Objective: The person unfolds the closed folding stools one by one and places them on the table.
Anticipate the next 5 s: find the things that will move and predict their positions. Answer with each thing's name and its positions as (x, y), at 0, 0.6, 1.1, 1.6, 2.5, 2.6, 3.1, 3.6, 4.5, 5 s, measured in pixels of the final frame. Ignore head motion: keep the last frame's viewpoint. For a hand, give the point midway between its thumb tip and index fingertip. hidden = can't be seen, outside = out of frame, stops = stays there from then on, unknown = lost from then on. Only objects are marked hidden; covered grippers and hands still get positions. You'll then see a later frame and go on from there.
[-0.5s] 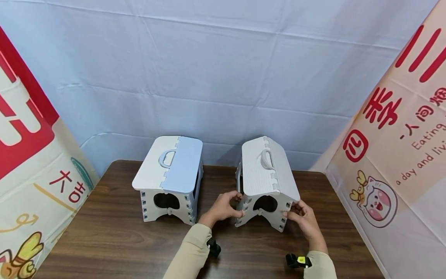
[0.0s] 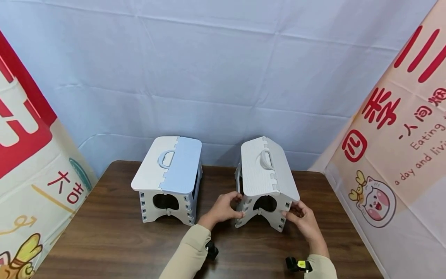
left hand: (249, 206) (248, 201) (243, 195) (245, 191) (260, 193) (261, 192) (268, 188) stops
right hand: (290, 207) (296, 204) (300, 199) (301, 194) (288, 189) (287, 188) (284, 184) stops

